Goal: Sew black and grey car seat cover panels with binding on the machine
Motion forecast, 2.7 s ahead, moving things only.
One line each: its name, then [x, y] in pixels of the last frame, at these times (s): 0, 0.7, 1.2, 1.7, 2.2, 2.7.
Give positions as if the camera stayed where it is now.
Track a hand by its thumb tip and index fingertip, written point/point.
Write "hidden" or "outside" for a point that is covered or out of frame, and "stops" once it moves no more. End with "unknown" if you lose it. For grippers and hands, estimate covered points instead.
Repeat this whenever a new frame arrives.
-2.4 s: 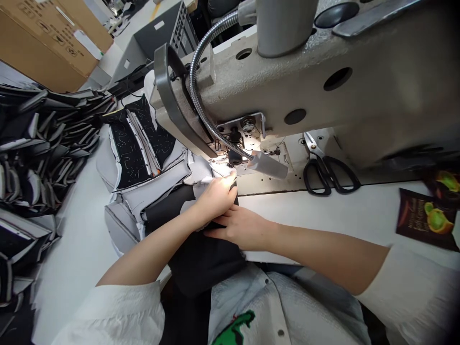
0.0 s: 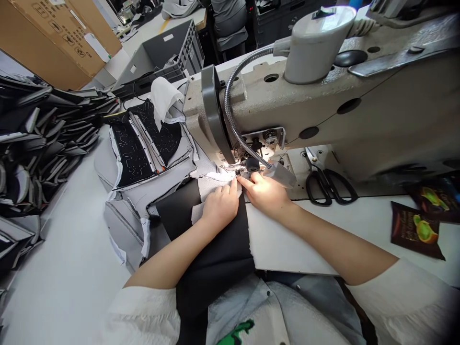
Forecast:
black fabric panel with grey backing: [210, 244] [212, 250] [207, 251] stops
black and grey car seat cover: [149, 168] [153, 168] [151, 164] [150, 160] [149, 157] [148, 155]
left hand: [235, 196]/[234, 179] [231, 199]/[233, 189] unknown
right hand: [249, 184]/[239, 177] [257, 228]/[244, 218] [248, 262]/[228, 251] [243, 257]/[220, 249] [250, 269]/[218, 253] [238, 235]/[227, 224]

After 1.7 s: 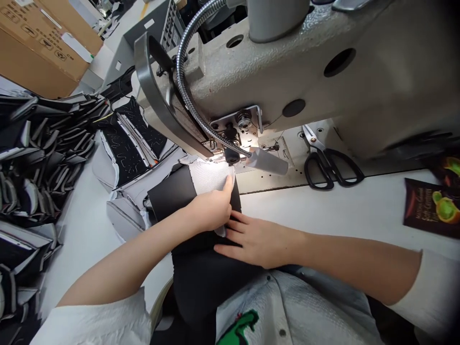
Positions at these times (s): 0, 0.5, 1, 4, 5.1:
black fabric panel with grey backing: [203, 249] [203, 245] [201, 246] [170, 223] [178, 218]
black and grey car seat cover: [133, 161] [131, 157] [130, 156] [120, 149] [117, 144]
right hand: [241, 249]/[216, 243] [250, 260]/[215, 248] [234, 228]/[223, 218] [234, 170]/[232, 170] [236, 168]/[233, 167]

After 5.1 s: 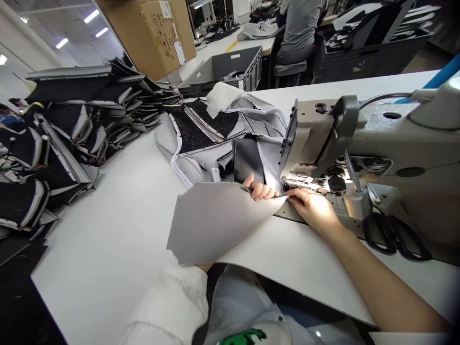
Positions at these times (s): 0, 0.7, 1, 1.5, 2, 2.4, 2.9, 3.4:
black fabric panel with grey backing: [219, 217] [268, 254] [261, 260] [253, 253] [253, 256] [253, 256] [251, 248] [249, 244]
black and grey car seat cover: [208, 136] [220, 135] [213, 141] [217, 144] [217, 145] [223, 145] stops
left hand: [246, 174]/[251, 194] [297, 185]/[275, 206] [280, 199]/[272, 206] [271, 191]/[275, 189] [271, 187]/[270, 188] [277, 189]/[278, 191] [280, 197]/[283, 195] [285, 197]/[284, 195]
right hand: [291, 197]/[285, 196] [292, 198]/[287, 202] [287, 198]/[282, 201] [293, 224]/[277, 208] [292, 224]/[278, 209] [287, 236]/[273, 208] [285, 220]/[275, 202] [289, 217]/[276, 203]

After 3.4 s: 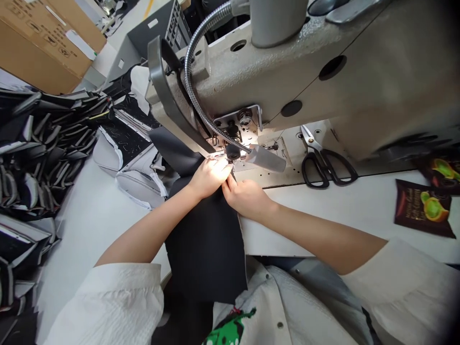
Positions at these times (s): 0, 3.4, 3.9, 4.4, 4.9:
black fabric panel with grey backing: [205, 230] hidden hidden [221, 238] [214, 221]
black and grey car seat cover: [129, 146] hidden hidden hidden [112, 226]

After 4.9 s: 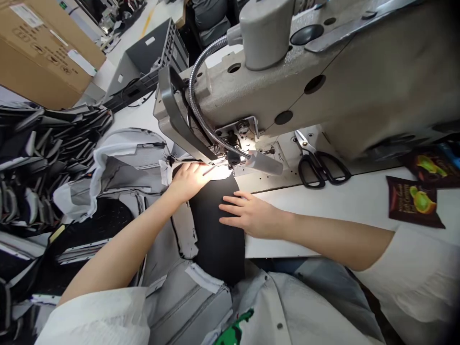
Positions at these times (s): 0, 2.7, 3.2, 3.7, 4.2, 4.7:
black fabric panel with grey backing: [218, 225] [202, 243] [232, 212] [228, 255] [214, 271] [208, 265]
black and grey car seat cover: [119, 235] [142, 192] [160, 198] [179, 204] [127, 256] [119, 256]
left hand: [203, 175]/[215, 168] [213, 213]/[225, 202] unknown
right hand: [236, 220]/[221, 217] [219, 237]/[212, 240] [254, 251]/[249, 247] [231, 232]/[234, 225] [229, 202]/[231, 197] [213, 204]/[212, 201]

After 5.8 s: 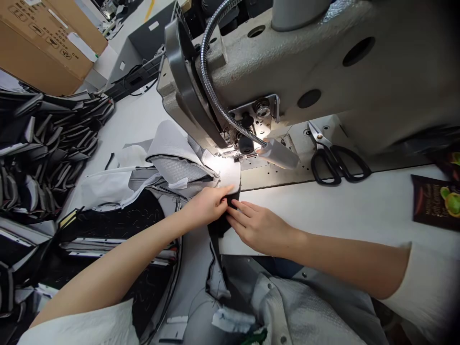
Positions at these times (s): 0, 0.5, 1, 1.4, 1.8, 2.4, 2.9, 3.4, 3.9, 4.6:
black fabric panel with grey backing: [219, 226] [232, 191] [238, 186] [236, 185] [230, 191] [230, 189] [234, 177] hidden hidden hidden
black and grey car seat cover: [137, 240] [153, 233] [154, 235] [143, 236] [136, 234] [153, 226] [163, 230] [162, 227] [165, 227] [160, 223]
left hand: [225, 199]/[234, 185] [230, 176]/[240, 168] [234, 175]/[236, 171] [204, 162]/[209, 150] [214, 216]/[214, 177] [220, 198]/[231, 183] [228, 182]/[235, 175] [229, 187]/[236, 178] [230, 181]/[240, 177] [230, 177]/[238, 172]
right hand: [239, 226]/[227, 215] [236, 222]/[228, 207] [240, 229]/[237, 217] [226, 265]/[217, 255] [175, 258]/[184, 266] [231, 223]/[222, 208] [223, 222]/[221, 201] [221, 222]/[223, 211] [221, 207]/[220, 204] [223, 202]/[217, 200]

